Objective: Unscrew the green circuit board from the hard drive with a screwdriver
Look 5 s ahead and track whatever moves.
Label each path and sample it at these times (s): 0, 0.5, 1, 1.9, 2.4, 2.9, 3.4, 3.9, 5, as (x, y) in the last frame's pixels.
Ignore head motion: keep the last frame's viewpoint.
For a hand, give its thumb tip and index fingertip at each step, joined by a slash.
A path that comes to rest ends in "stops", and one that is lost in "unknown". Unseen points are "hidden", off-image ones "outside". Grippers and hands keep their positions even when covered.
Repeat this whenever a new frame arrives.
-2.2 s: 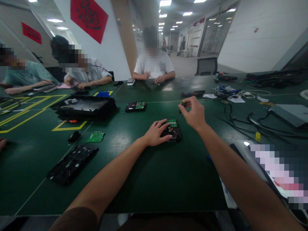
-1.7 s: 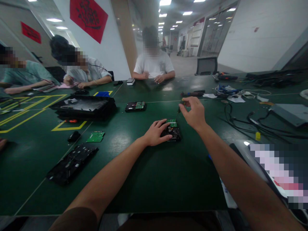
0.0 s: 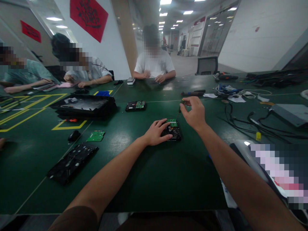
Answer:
yellow and black screwdriver: (181, 106) (182, 106) (183, 105) (181, 106) (182, 105) (182, 105) (182, 105) (189, 99) (180, 119)
right hand: (182, 104)/(184, 101) (183, 105)/(184, 100) (182, 104)/(185, 100) (181, 105)/(184, 100) (181, 106)/(181, 99) (181, 107)/(181, 98) (180, 108)/(181, 97) (186, 103)/(189, 90) (178, 123)/(178, 122)

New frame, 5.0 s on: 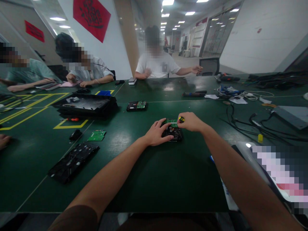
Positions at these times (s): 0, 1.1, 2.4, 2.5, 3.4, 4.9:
yellow and black screwdriver: (181, 119) (181, 120) (182, 115) (183, 113) (192, 103) (207, 81)
right hand: (179, 124)/(179, 123) (177, 122)/(176, 123) (179, 116)/(180, 115) (181, 114)/(180, 114) (187, 100)/(187, 99) (204, 73)/(203, 72)

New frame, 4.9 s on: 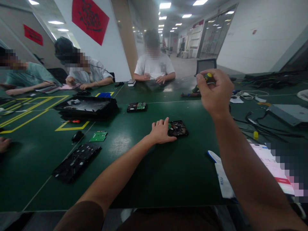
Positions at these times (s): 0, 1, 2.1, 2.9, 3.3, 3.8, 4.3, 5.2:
yellow and black screwdriver: (203, 82) (196, 84) (184, 105) (168, 108) (156, 116) (158, 121) (151, 119) (160, 107)
hard drive with green circuit board: (175, 130) (173, 132) (170, 130) (171, 132) (171, 131) (171, 131) (170, 126) (167, 126)
left hand: (176, 138)/(169, 117) (221, 213)/(223, 179) (173, 143)/(163, 123) (169, 113)/(167, 105) (161, 113)/(160, 114) (160, 116)/(161, 117) (154, 114)/(155, 116) (164, 111)/(162, 100)
right hand: (200, 75)/(199, 74) (193, 76)/(192, 77) (178, 99)/(180, 101) (164, 108)/(167, 107) (175, 145)/(177, 123) (178, 142)/(177, 122) (182, 132)/(180, 125) (172, 124)/(176, 123)

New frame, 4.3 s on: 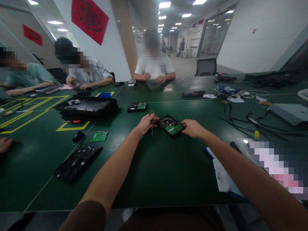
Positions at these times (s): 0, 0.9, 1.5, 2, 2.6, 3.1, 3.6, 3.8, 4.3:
yellow and black screwdriver: (152, 119) (161, 107) (161, 108) stops
left hand: (155, 113)/(156, 115) (165, 110)/(163, 99) (164, 112)/(166, 101) stops
right hand: (183, 132)/(181, 124) (173, 123)/(177, 122) stops

